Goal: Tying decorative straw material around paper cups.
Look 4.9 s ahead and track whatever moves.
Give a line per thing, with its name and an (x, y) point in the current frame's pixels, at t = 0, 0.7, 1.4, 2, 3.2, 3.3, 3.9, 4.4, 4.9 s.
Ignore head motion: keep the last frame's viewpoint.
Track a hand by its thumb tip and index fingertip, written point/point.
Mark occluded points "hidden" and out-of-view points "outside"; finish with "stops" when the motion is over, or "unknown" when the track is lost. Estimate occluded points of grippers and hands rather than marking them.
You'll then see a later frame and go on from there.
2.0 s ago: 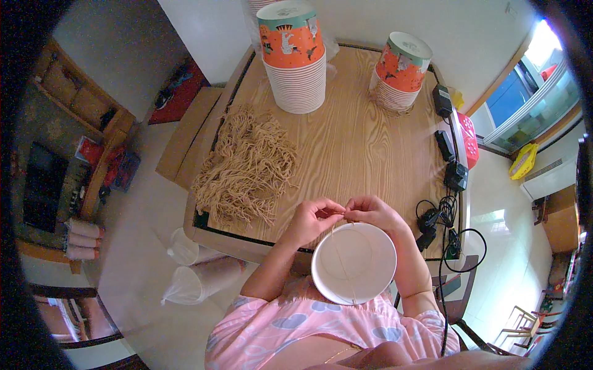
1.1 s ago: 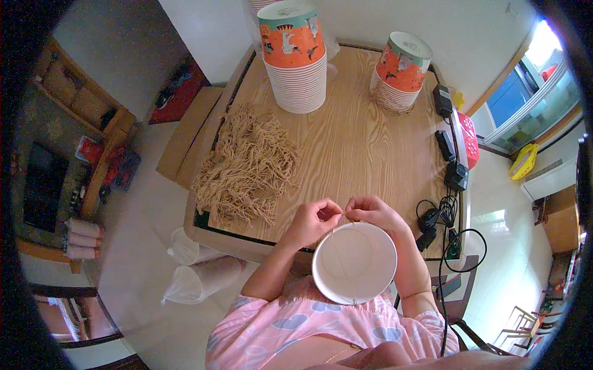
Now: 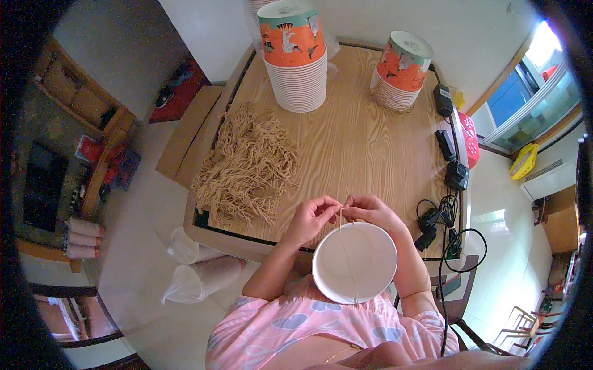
left hand: (338, 208)/(341, 208) (334, 205)/(338, 209) (337, 202)/(338, 205) (334, 199)/(336, 209) (336, 200)/(337, 212) (343, 206)/(342, 214) (348, 201)/(344, 205) (349, 206)/(345, 208) (347, 211)/(343, 212)
right hand: (346, 210)/(345, 214) (346, 215)/(347, 215) (345, 209)/(346, 213) (344, 212)/(344, 218) (346, 209)/(346, 214) (347, 206)/(347, 211) (352, 204)/(354, 205) (353, 209)/(355, 211) (359, 224)/(359, 223)

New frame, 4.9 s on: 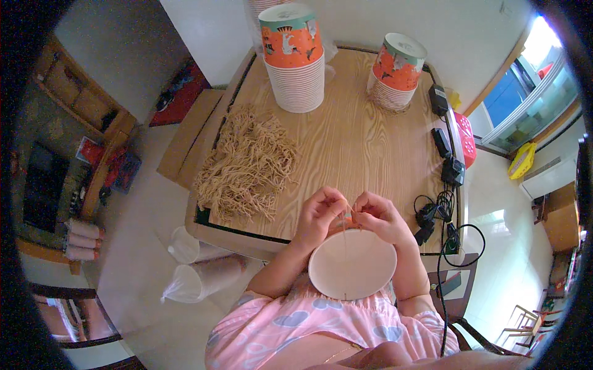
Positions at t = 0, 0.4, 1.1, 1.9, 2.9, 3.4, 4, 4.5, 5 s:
orange and green paper cup: (352, 256) (352, 253) (343, 247) (346, 250) stops
tan straw string: (345, 246) (340, 247) (341, 228) (356, 235) (356, 244) stops
left hand: (344, 204)/(341, 205) (331, 198)/(331, 197) (341, 217)/(345, 211) (352, 221)/(350, 216) (347, 236)/(349, 229) (349, 242)/(350, 235) (346, 239)/(345, 234) (349, 234)/(349, 231) (348, 236)/(351, 229)
right hand: (356, 216)/(357, 216) (361, 224)/(363, 222) (361, 237)/(365, 232) (360, 217)/(356, 223) (360, 244)/(360, 241) (360, 239)/(358, 239) (362, 236)/(365, 237) (361, 243)/(363, 239) (363, 246)/(364, 241)

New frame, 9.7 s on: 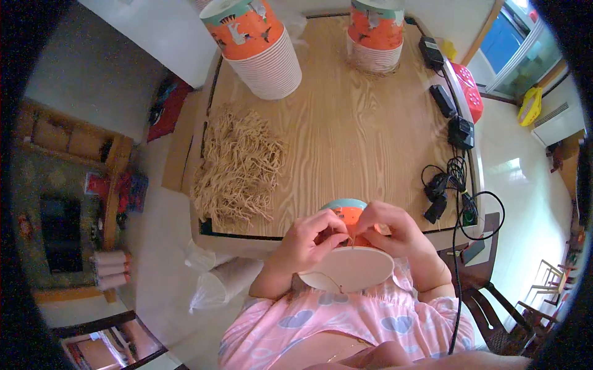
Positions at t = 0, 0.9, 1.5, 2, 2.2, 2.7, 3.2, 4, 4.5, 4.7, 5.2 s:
orange and green paper cup: (346, 246) (347, 245) (345, 236) (340, 201) (352, 170) (354, 187) (345, 150) (338, 138) (343, 118) (365, 104) (404, 109)
tan straw string: (353, 242) (353, 245) (323, 224) (292, 211) (302, 184) (305, 189) (320, 191) (312, 164) (310, 141) (336, 110) (373, 110)
left hand: (344, 237)/(341, 233) (345, 234)/(341, 231) (322, 228)/(317, 223) (289, 194)/(284, 181) (292, 192)/(288, 181) (302, 185)/(300, 175) (332, 192)/(330, 179) (314, 179)/(325, 172) (330, 182)/(332, 172) (354, 214)/(351, 190) (353, 253)/(362, 238)
right hand: (365, 232)/(359, 228) (372, 247)/(359, 243) (379, 206)/(373, 190) (400, 177)/(401, 173) (403, 171)/(407, 167) (411, 211)/(416, 201) (380, 185)/(385, 179) (373, 180)/(374, 180) (397, 152)/(401, 145) (419, 148)/(426, 140) (457, 168)/(469, 160)

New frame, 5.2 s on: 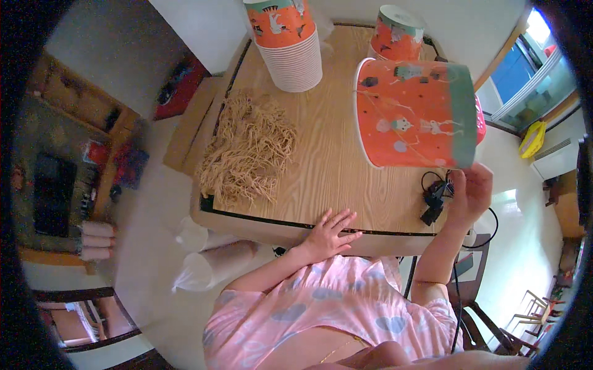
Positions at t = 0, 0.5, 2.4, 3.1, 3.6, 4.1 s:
orange and green paper cup: (414, 114) (506, 146) (413, 9) (409, 21) (407, 26) (406, 30)
tan straw string: (387, 111) (489, 139) hidden hidden hidden hidden
left hand: (350, 248)/(360, 234) (350, 225)/(352, 221) (384, 146)/(382, 135) stops
right hand: (456, 170)/(467, 165) (527, 197)/(532, 194) (450, 5)/outside (444, 16)/(441, 12) (442, 24)/(438, 19) (441, 26)/(437, 22)

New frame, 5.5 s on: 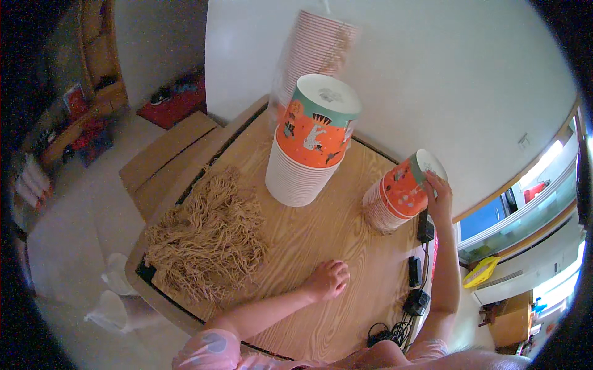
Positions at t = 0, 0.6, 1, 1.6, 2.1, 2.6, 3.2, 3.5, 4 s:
left hand: (344, 284)/(347, 276) (345, 285)/(349, 276) (345, 284)/(348, 276) (345, 284)/(348, 276) (344, 286)/(344, 278) (350, 286)/(349, 279) (348, 286)/(348, 280) (348, 286)/(350, 279) (289, 148)/(282, 143)
right hand: (426, 185)/(426, 175) (426, 187)/(424, 177) (427, 188)/(424, 177) (424, 187)/(424, 177) (386, 202)/(385, 192) (389, 187)/(392, 183) (373, 242)/(374, 236) (392, 211)/(394, 202) (352, 158)/(352, 156)

